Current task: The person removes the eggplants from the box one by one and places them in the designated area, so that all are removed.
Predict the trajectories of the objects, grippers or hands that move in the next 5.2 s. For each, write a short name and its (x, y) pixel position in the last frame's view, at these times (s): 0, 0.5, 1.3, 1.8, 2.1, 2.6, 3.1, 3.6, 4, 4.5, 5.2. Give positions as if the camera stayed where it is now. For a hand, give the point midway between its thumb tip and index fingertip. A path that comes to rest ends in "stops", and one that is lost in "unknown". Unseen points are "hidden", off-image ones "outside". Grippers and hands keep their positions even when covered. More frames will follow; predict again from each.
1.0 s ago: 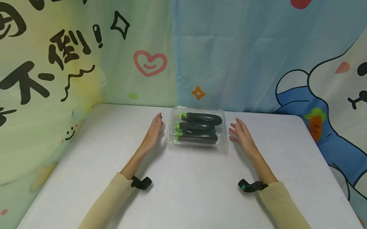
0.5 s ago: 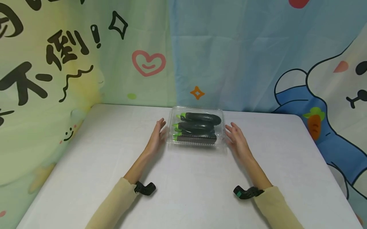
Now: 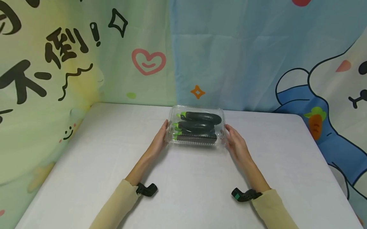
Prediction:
left hand: (171, 122) (174, 123) (178, 126) stops
right hand: (231, 127) (227, 130) (223, 132) stops

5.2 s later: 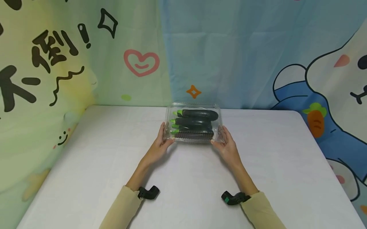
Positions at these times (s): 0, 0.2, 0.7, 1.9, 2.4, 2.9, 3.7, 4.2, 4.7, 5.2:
right hand: (221, 131) (222, 131) (222, 131) (223, 131) (227, 131) (226, 131) (226, 127) (226, 121) stops

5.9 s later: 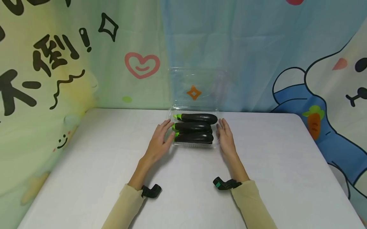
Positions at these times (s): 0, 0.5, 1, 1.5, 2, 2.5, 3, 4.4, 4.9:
dark eggplant with green stem: (192, 127) (192, 127) (192, 127) (192, 127) (192, 127) (192, 126) (192, 126) (184, 121) (173, 120)
left hand: (179, 127) (185, 125) (193, 123) (200, 124) (204, 125) (205, 127) (205, 126) (196, 117) (184, 113)

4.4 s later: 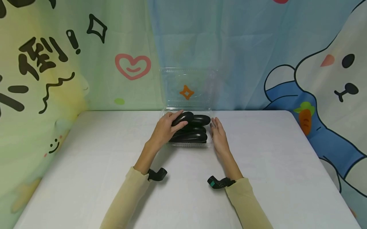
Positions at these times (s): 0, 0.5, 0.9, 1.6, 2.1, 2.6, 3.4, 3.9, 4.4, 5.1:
dark eggplant with green stem: (177, 122) (166, 120) (147, 121) (145, 121) (139, 120) (137, 119) (137, 119) (134, 118) (137, 118) (143, 119)
left hand: (189, 117) (177, 114) (156, 114) (156, 114) (147, 113) (147, 110) (147, 111) (144, 115) (143, 119) (148, 120)

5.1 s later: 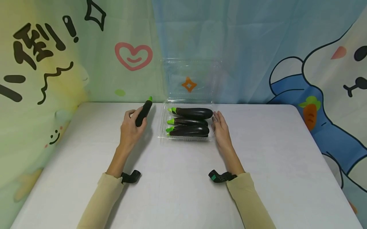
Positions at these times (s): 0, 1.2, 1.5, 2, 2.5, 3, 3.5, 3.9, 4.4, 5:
left hand: (150, 113) (151, 113) (153, 113) (153, 112) (155, 113) (157, 114) (157, 114) (157, 115) (157, 114) (161, 110)

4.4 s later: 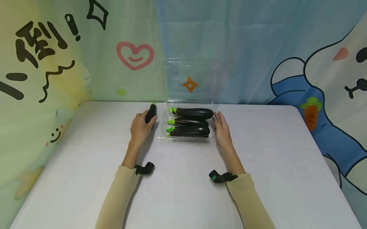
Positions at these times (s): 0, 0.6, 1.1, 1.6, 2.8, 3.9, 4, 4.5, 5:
dark eggplant with green stem: (193, 113) (193, 113) (193, 113) (193, 113) (193, 113) (193, 109) (190, 110) (161, 118) (143, 126)
left hand: (157, 114) (161, 110) (177, 112) (180, 114) (210, 113) (209, 108) (207, 108) (178, 116) (159, 121)

